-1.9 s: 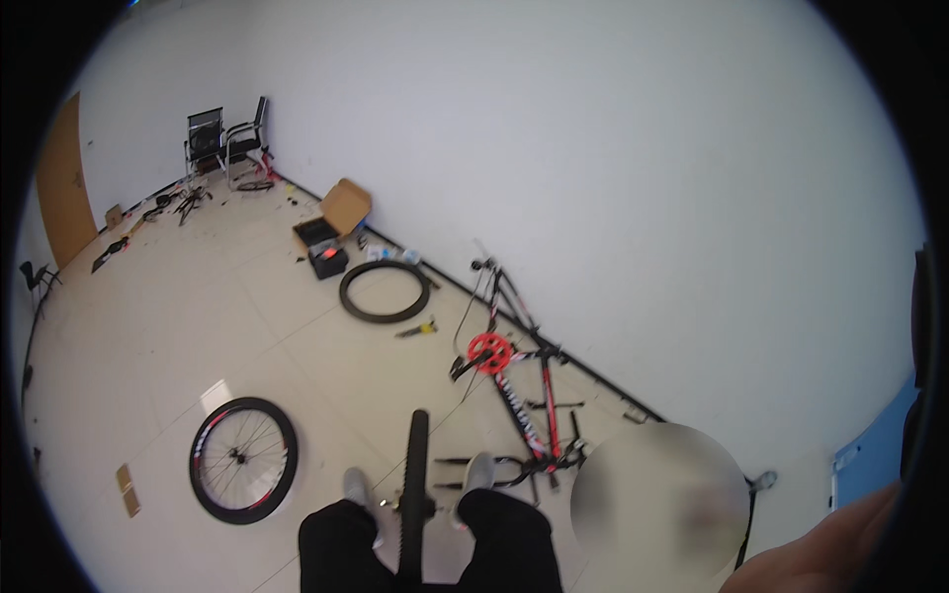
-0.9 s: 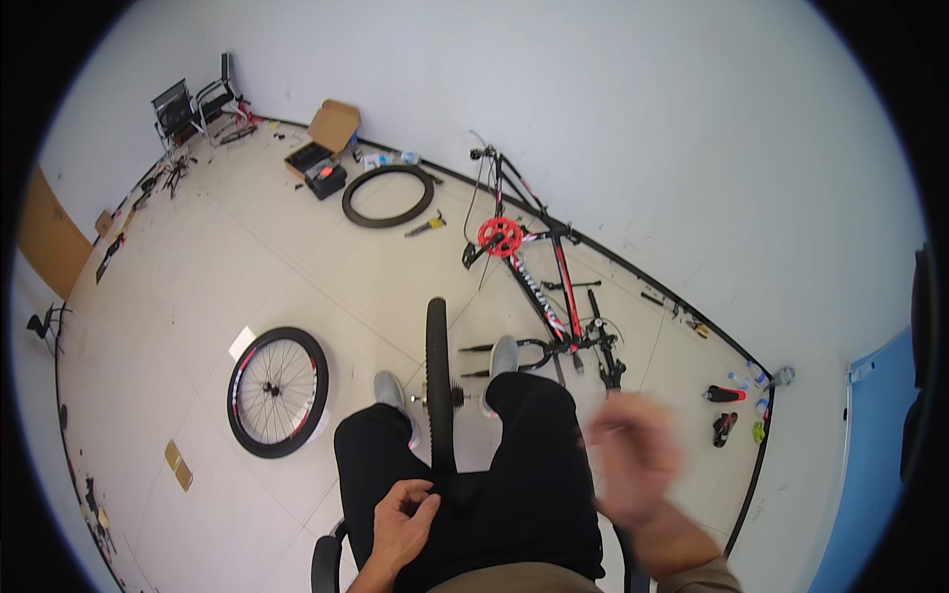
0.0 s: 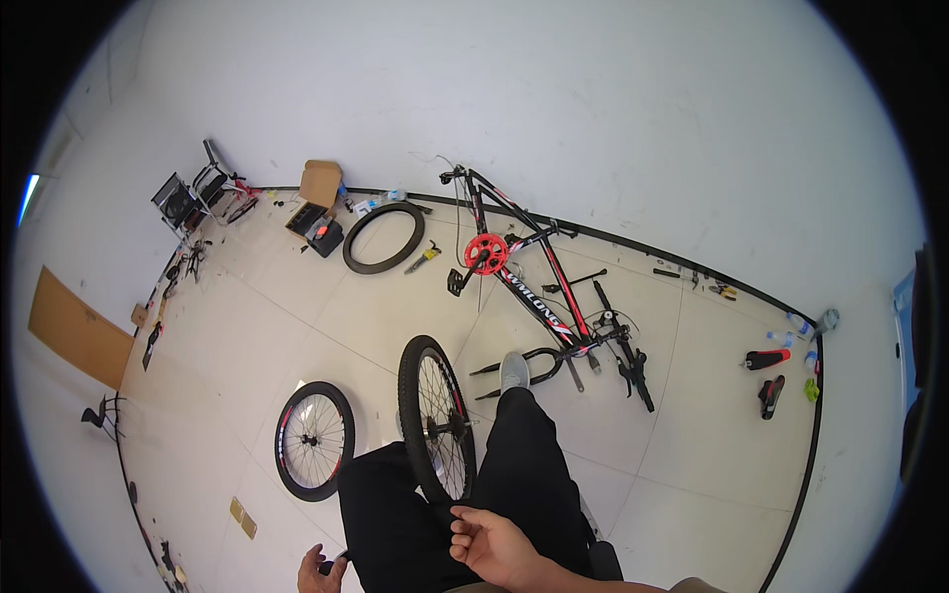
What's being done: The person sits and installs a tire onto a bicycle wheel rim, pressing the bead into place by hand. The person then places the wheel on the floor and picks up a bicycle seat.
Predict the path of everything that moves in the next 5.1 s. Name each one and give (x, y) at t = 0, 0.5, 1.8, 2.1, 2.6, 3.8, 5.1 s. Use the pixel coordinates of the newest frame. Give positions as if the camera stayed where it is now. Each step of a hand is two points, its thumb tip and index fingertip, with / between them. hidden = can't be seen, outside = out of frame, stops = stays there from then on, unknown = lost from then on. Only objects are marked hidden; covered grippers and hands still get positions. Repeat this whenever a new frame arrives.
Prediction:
left hand: (343, 562)/(320, 548) (349, 562)/(332, 550) (339, 560)/(331, 560) stops
right hand: (466, 510)/(457, 513) (488, 498)/(478, 496) (489, 510)/(479, 505) (488, 512)/(479, 507) (494, 514)/(485, 509) (498, 512)/(490, 506) (490, 511)/(483, 507)

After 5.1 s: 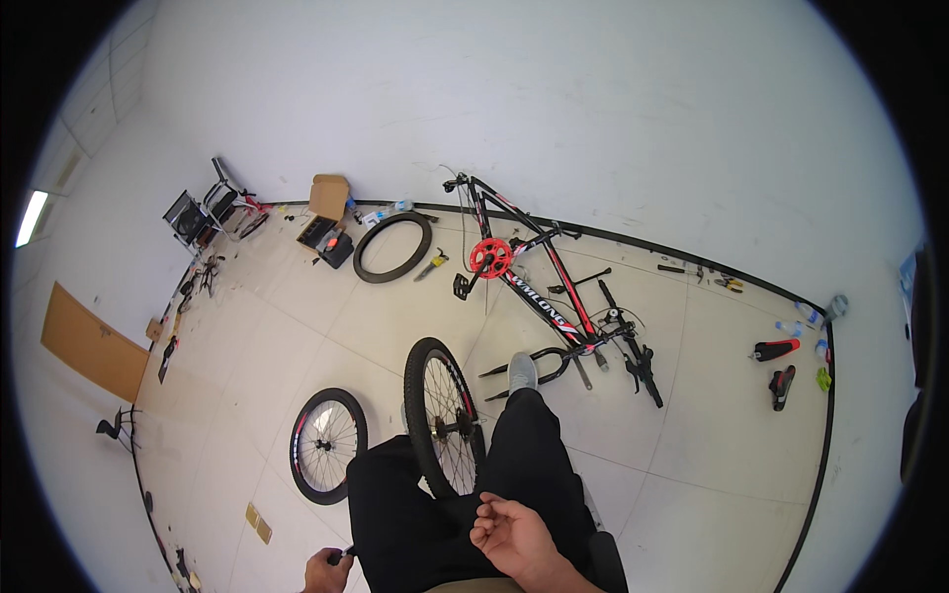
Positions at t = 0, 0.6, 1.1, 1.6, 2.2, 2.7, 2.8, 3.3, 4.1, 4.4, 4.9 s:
right hand: (494, 503)/(487, 498) (478, 501)/(468, 496) (476, 500)/(466, 495) (477, 501)/(468, 496) (476, 504)/(469, 499) (476, 505)/(468, 500) (478, 505)/(468, 500) (487, 507)/(479, 502) (509, 500)/(501, 497) stops

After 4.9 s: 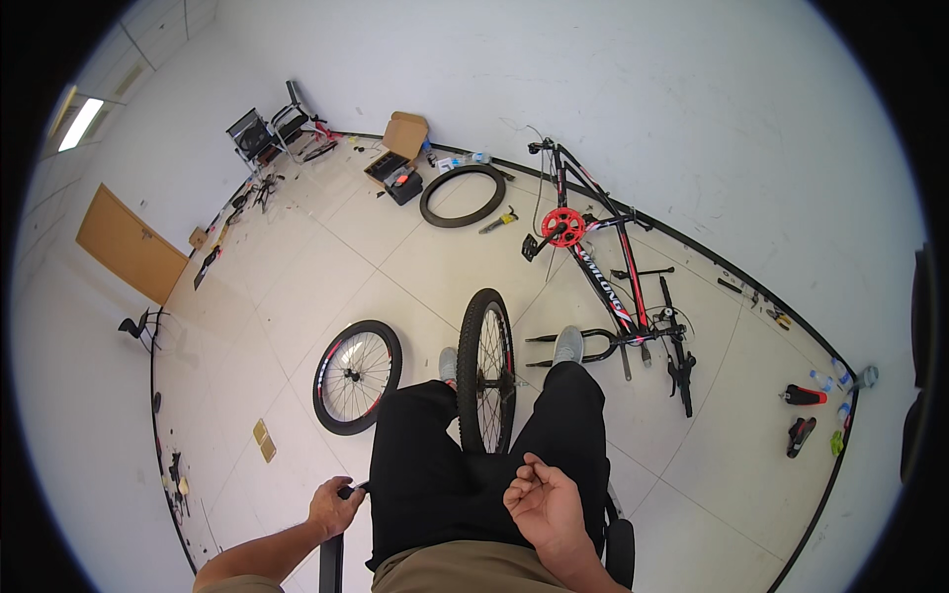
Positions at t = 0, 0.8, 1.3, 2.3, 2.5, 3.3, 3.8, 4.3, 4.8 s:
bicycle rear wheel with knobby black tire and sprockets: (486, 378) (486, 378) (486, 378) (486, 378) (486, 378) (488, 370) (484, 362) (484, 354) (488, 351)
left hand: (362, 493)/(347, 483) (359, 492)/(347, 485) (359, 492)/(349, 490) (359, 492)/(348, 489) (358, 492)/(344, 481) (490, 400)/(490, 397) (488, 388)/(491, 387) (465, 349)/(476, 368) (460, 348)/(469, 365)
right hand: (538, 464)/(530, 457) (537, 464)/(528, 457) (535, 465)/(528, 458) (533, 465)/(526, 459) (534, 465)/(527, 458) (545, 447)/(537, 443) (512, 411)/(514, 407) (465, 432)/(477, 421) (452, 423)/(472, 416)

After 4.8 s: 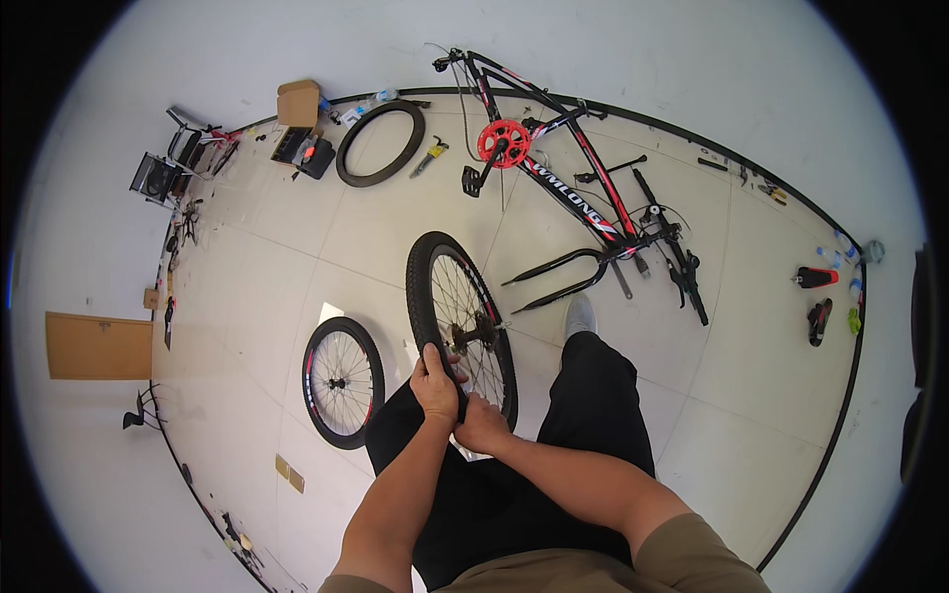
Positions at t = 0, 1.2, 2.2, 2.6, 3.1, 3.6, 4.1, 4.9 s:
bicycle rear wheel with knobby black tire and sprockets: (463, 335) (438, 349) (442, 348) stops
left hand: (429, 345)/(447, 355) (418, 363)/(443, 369) (426, 365)/(444, 375) (434, 366)/(449, 375) stops
right hand: (453, 424)/(471, 405) (462, 429)/(468, 412) (485, 380)/(487, 342) (501, 391)/(494, 353) (504, 385)/(493, 339) (502, 381)/(493, 337) (502, 387)/(499, 341) (511, 392)/(503, 349)

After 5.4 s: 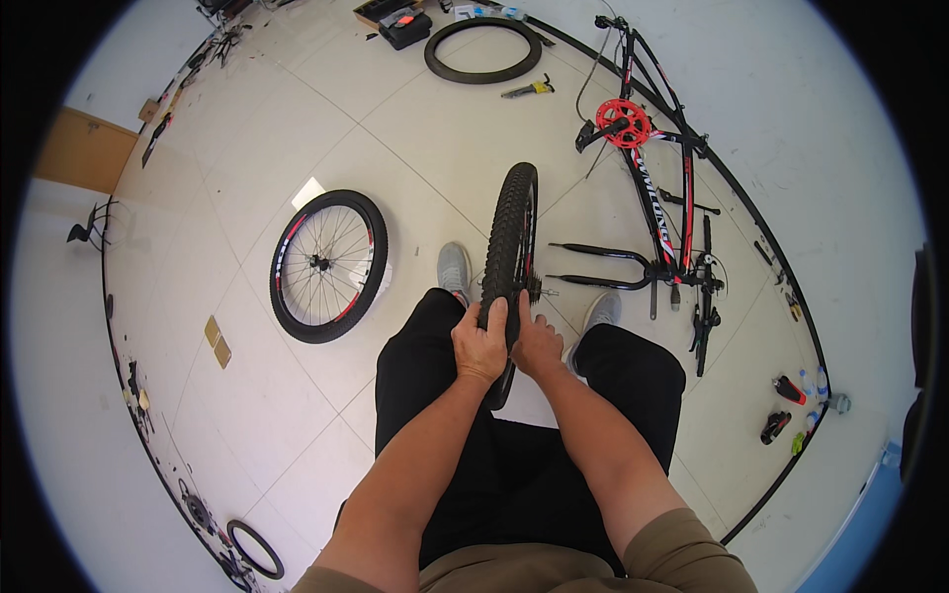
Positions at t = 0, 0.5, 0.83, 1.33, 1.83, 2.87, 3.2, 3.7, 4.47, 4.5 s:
left hand: (497, 300)/(495, 309) (499, 300)/(495, 307) (502, 300)/(496, 307) (502, 300)/(497, 306) (504, 300)/(498, 308) (505, 301)/(498, 309) (512, 301)/(504, 313) (517, 301)/(507, 309) (497, 301)/(496, 308) (498, 301)/(496, 309)
right hand: (520, 346)/(529, 294) (518, 337)/(533, 301) (518, 357)/(529, 318) (515, 359)/(528, 315) (517, 358)/(528, 312) (517, 352)/(535, 299) (517, 336)/(541, 297) (519, 345)/(540, 309) (516, 349)/(527, 297) (516, 355)/(527, 306)

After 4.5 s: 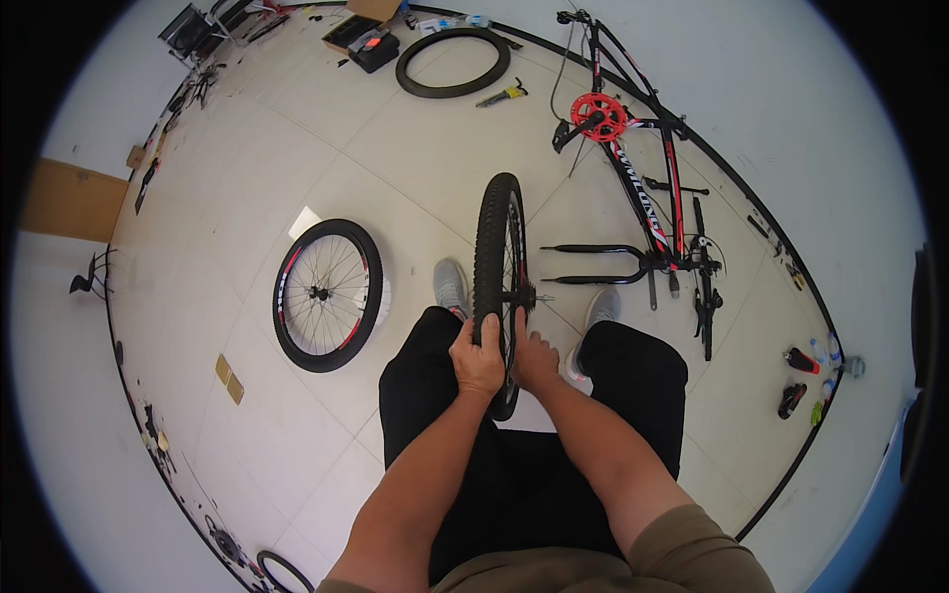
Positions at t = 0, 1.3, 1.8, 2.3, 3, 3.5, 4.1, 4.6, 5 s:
bicycle rear wheel with knobby black tire and sprockets: (501, 295) (497, 293) (501, 292) (501, 279) (530, 240) (541, 211) (532, 204) stops
left hand: (492, 314)/(492, 321) (480, 314)/(485, 325) (479, 309)/(487, 324) (456, 275)/(470, 296) (454, 263)/(460, 268) (584, 251)/(546, 218) (588, 242)/(542, 212) (588, 245)/(542, 214) (577, 230)/(545, 210)
right hand: (521, 362)/(526, 313) (522, 367)/(530, 347) (503, 336)/(509, 317) (480, 335)/(477, 322) (504, 261)/(509, 232) (566, 198)/(554, 207) (582, 176)/(549, 193) stops

